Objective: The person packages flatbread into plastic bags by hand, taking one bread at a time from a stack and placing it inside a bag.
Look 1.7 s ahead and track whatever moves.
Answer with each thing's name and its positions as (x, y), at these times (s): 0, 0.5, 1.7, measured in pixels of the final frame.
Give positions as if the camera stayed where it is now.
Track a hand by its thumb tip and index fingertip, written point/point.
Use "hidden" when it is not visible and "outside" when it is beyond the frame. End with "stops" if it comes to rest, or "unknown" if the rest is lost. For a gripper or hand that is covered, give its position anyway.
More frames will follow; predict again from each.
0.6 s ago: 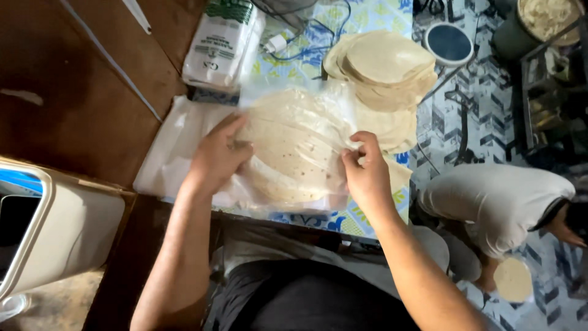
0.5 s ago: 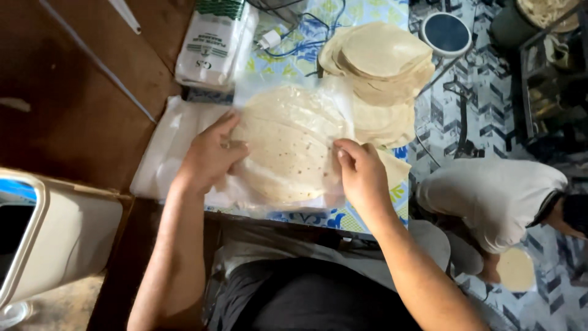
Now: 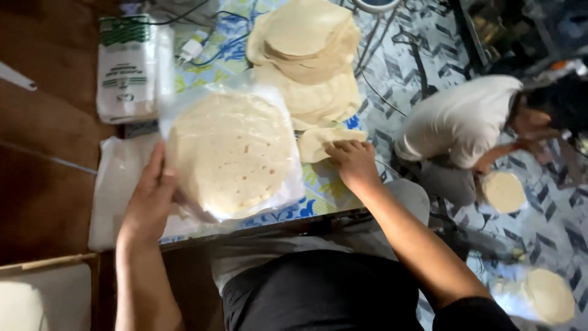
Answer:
single thin flatbread: (326, 143) (335, 160) (226, 154)
left hand: (168, 166)/(158, 145) (319, 237)/(317, 191) (186, 152)/(176, 133)
right hand: (330, 161)/(325, 149) (350, 172)/(357, 158) (277, 126)/(283, 124)

